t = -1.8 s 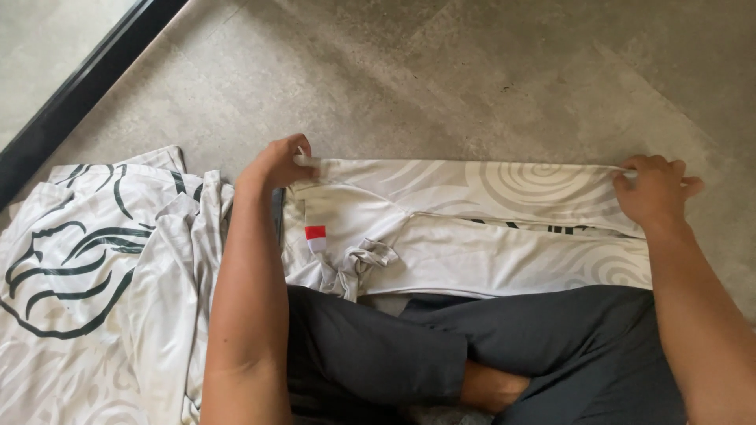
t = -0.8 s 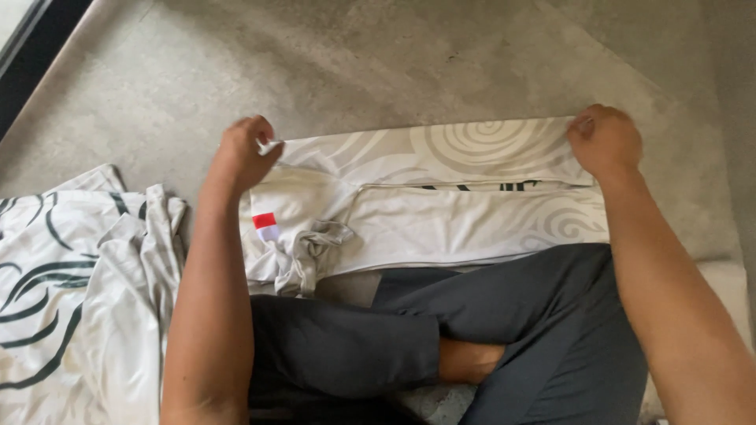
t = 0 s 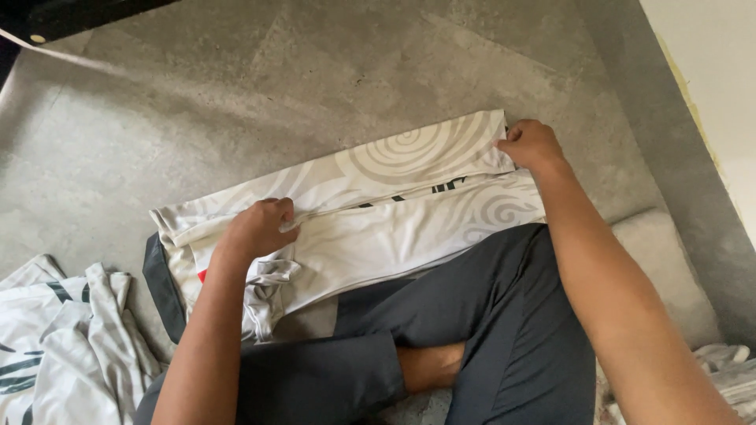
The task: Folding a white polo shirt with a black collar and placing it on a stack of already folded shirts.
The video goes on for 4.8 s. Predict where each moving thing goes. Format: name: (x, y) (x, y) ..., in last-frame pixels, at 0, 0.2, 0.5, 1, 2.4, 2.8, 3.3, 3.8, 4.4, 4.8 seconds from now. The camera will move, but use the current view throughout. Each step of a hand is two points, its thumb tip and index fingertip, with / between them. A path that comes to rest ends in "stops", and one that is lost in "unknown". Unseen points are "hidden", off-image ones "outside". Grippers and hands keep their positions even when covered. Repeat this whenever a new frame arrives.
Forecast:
white polo shirt with black collar: (348, 215) (352, 213) (354, 217) (357, 221) (344, 233) (355, 224) (342, 223) (344, 222) (352, 230) (352, 234)
left hand: (300, 236)/(283, 221) (297, 237)/(281, 224) (290, 241)/(283, 230) (239, 211)/(231, 200) (176, 230)/(166, 218) (213, 220)/(201, 213) (291, 241)/(280, 230) (285, 250)/(281, 241) (187, 235)/(176, 217) (179, 256)/(162, 242)
right hand: (502, 144)/(511, 144) (506, 133)/(515, 134) (506, 133)/(507, 124) (493, 119)/(509, 112) (495, 142)/(486, 131) (491, 136)/(497, 113) (493, 143)/(503, 134) (498, 148)/(500, 120) (444, 160)/(447, 125) (438, 164)/(454, 129)

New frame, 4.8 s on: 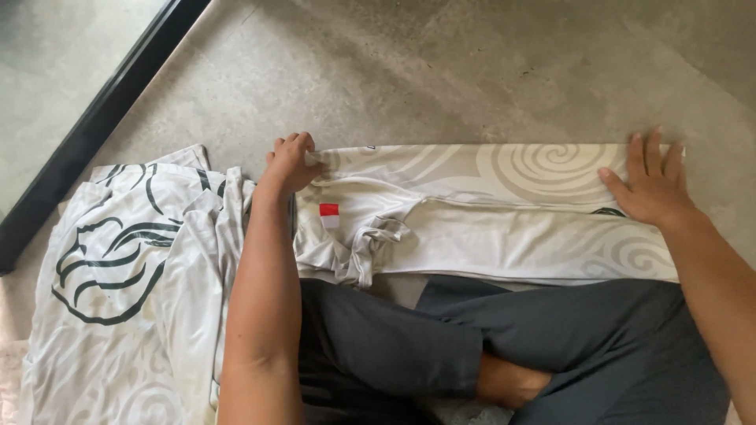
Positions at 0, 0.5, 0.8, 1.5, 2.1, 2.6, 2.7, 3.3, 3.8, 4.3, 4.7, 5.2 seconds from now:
white polo shirt with black collar: (482, 210) (480, 207) (479, 206) (477, 199) (480, 201) (471, 195) (471, 195) (475, 196) (487, 194) (505, 191) (488, 194) (477, 195)
left hand: (319, 171)/(310, 153) (300, 154)/(303, 151) (307, 155)/(308, 136) (395, 179)/(354, 137) (382, 161)/(339, 128) (378, 154)/(334, 125) (379, 154)/(336, 125) (387, 153)/(343, 126) (364, 140)/(339, 125) (321, 146)/(318, 131) (317, 148)/(311, 132) (315, 146)/(310, 129)
right hand: (606, 172)/(638, 140) (610, 170)/(645, 136) (610, 163)/(647, 131) (415, 171)/(411, 135) (513, 176)/(506, 141) (620, 142)/(640, 104) (585, 151)/(596, 109) (623, 161)/(638, 125) (577, 158)/(598, 125) (418, 218)/(413, 182) (379, 242)/(361, 231) (493, 154)/(494, 134)

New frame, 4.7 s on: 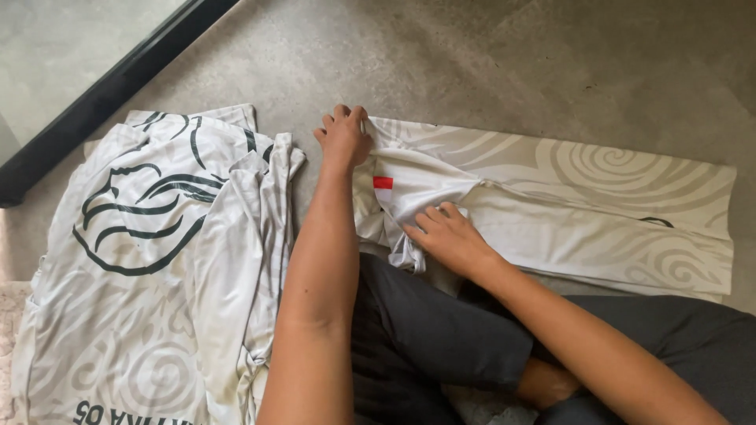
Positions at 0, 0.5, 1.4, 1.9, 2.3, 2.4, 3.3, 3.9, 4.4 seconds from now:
white polo shirt with black collar: (537, 207) (531, 206) (528, 204) (532, 207) stops
left hand: (365, 139)/(363, 123) (365, 137)/(362, 120) (385, 132)/(376, 114) (391, 154)/(393, 149) (369, 172)/(370, 149) (364, 168)/(366, 151) (359, 151)/(361, 146) (361, 150)/(362, 145) (371, 145)/(372, 143)
right hand: (422, 240)/(407, 227) (563, 167)/(565, 148) (612, 209)/(622, 220) (592, 217)/(588, 209) (590, 203)/(607, 204) (591, 204)/(611, 205) (648, 229)/(666, 193) (684, 208)/(700, 203) (708, 193)/(722, 190)

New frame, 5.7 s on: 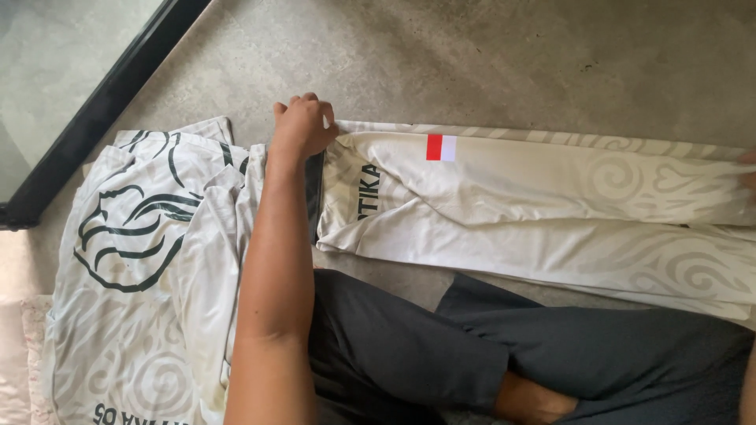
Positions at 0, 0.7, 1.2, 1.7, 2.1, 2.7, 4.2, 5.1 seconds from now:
white polo shirt with black collar: (537, 209) (521, 206) (518, 205) (516, 204) (517, 201) (510, 197) (514, 206) (511, 210)
left hand: (335, 130)/(333, 126) (340, 131)/(342, 133) (340, 128)/(343, 129) (342, 123)/(343, 119) (343, 120)/(341, 118) (340, 129)/(342, 118) (336, 127)/(339, 129) (432, 163)/(402, 131)
right hand: (732, 175)/(727, 159) (747, 180)/(725, 164) (747, 185)/(732, 165) (748, 181)/(735, 160) outside/(754, 155) (674, 151)/(671, 140) (681, 165)/(684, 163) (542, 194)/(554, 154)

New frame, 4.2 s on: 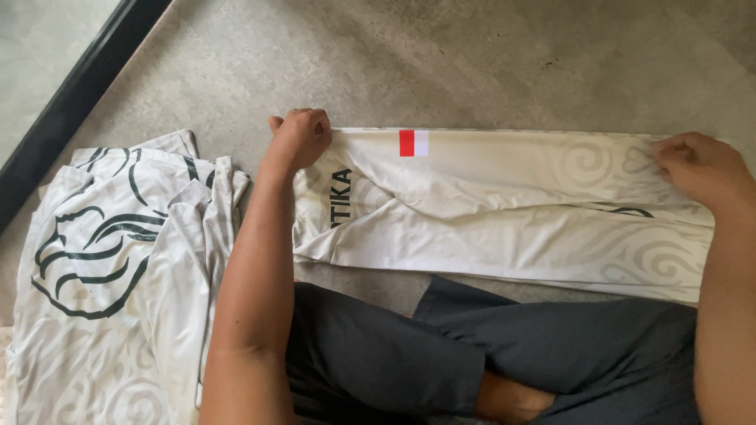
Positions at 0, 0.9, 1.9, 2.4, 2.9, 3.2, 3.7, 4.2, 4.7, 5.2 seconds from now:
left hand: (320, 136)/(323, 137) (417, 168)/(387, 137) (409, 177)/(381, 130) (414, 170)/(386, 123) (418, 167)/(390, 120) (417, 170)/(389, 124) (408, 175)/(377, 127) (408, 171)/(379, 123) (409, 170)/(382, 124) (410, 178)/(381, 129)
right hand: (664, 158)/(666, 156) (528, 194)/(538, 153) (553, 189)/(549, 148) (602, 172)/(609, 123) (682, 174)/(702, 124) (553, 175)/(559, 128) (415, 189)/(410, 153) (681, 166)/(702, 122) (654, 154)/(681, 105) (409, 190)/(403, 149)

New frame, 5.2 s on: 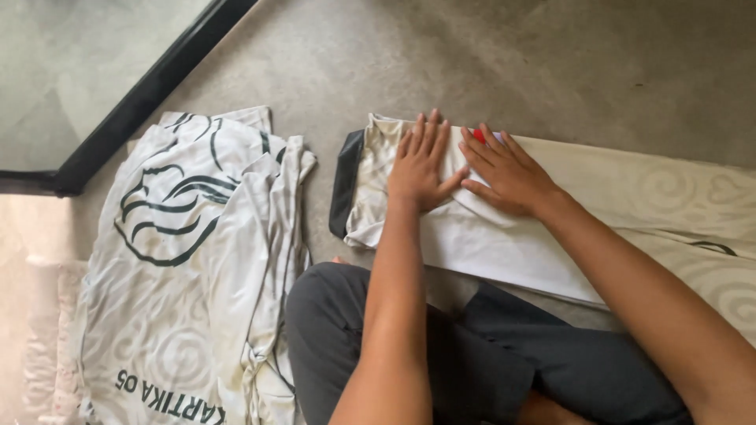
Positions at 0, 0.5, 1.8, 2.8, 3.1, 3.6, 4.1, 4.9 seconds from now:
white polo shirt with black collar: (561, 218) (546, 210) (552, 185) (551, 179) (553, 181) (564, 181) (523, 176) (492, 162)
left hand: (467, 174)/(445, 123) (461, 168)/(439, 118) (447, 139)/(442, 122) outside outside outside (641, 136)/(648, 137) (519, 126)/(524, 130)
right hand: (467, 186)/(464, 146) (584, 201)/(582, 156) (741, 175)/outside outside outside outside (648, 226)/(648, 215) (524, 213)/(526, 205)

